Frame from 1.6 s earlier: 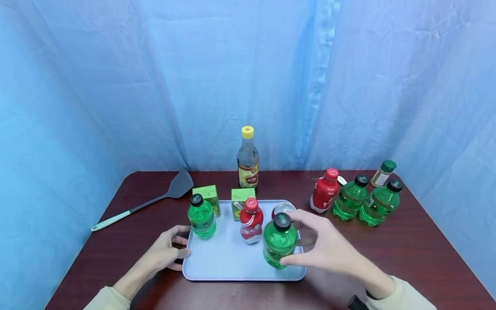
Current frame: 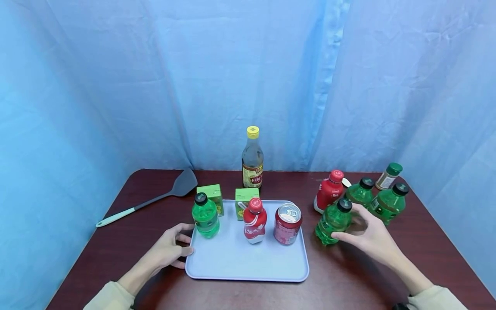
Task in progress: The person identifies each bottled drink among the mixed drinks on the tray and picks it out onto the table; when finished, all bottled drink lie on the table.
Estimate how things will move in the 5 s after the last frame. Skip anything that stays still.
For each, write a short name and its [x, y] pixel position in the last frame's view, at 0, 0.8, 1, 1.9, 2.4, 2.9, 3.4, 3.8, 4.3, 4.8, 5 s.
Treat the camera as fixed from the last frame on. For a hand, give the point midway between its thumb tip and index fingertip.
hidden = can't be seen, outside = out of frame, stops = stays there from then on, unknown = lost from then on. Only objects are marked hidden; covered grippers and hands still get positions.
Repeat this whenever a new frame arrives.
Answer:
right hand: [340, 218] [340, 218] [340, 218] [349, 197] [320, 196] [283, 202] [262, 207] [255, 211] [251, 214] [249, 213] [248, 216]

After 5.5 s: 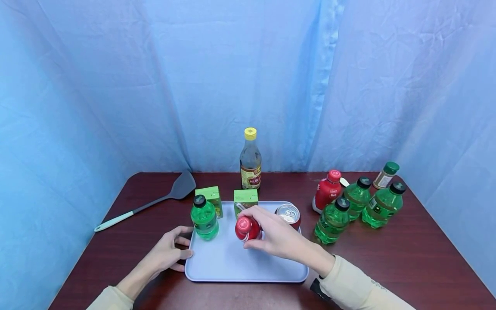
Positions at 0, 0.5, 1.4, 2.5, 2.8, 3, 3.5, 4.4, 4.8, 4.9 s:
red drink bottle with red cap: [248, 229] [248, 232] [249, 235] [299, 245] [322, 248] [342, 250] [372, 235] [368, 225] stops
right hand: [245, 231] [245, 234] [248, 236] [304, 238] [327, 241] [347, 241] [378, 229] [374, 219] stops

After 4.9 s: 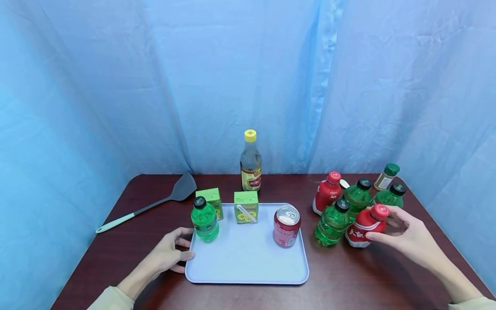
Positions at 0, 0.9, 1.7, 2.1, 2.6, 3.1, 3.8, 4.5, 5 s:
right hand: [374, 219] [379, 210] [345, 194] [274, 211] [226, 214] [210, 215] stops

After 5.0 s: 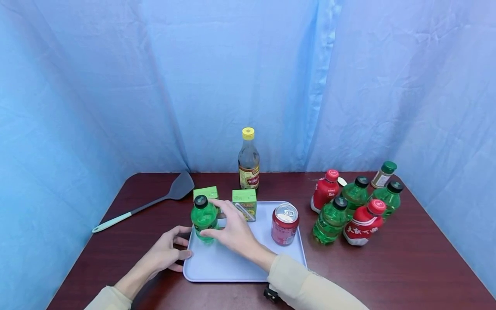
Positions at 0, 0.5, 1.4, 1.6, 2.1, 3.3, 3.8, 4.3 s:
green soda bottle with black cap: [205, 220] [218, 218] [309, 189] [351, 177] [423, 177] [408, 222] [403, 228] [404, 229]
right hand: [208, 214] [222, 215] [318, 190] [359, 179] [431, 174] [416, 215] [411, 221] [408, 225]

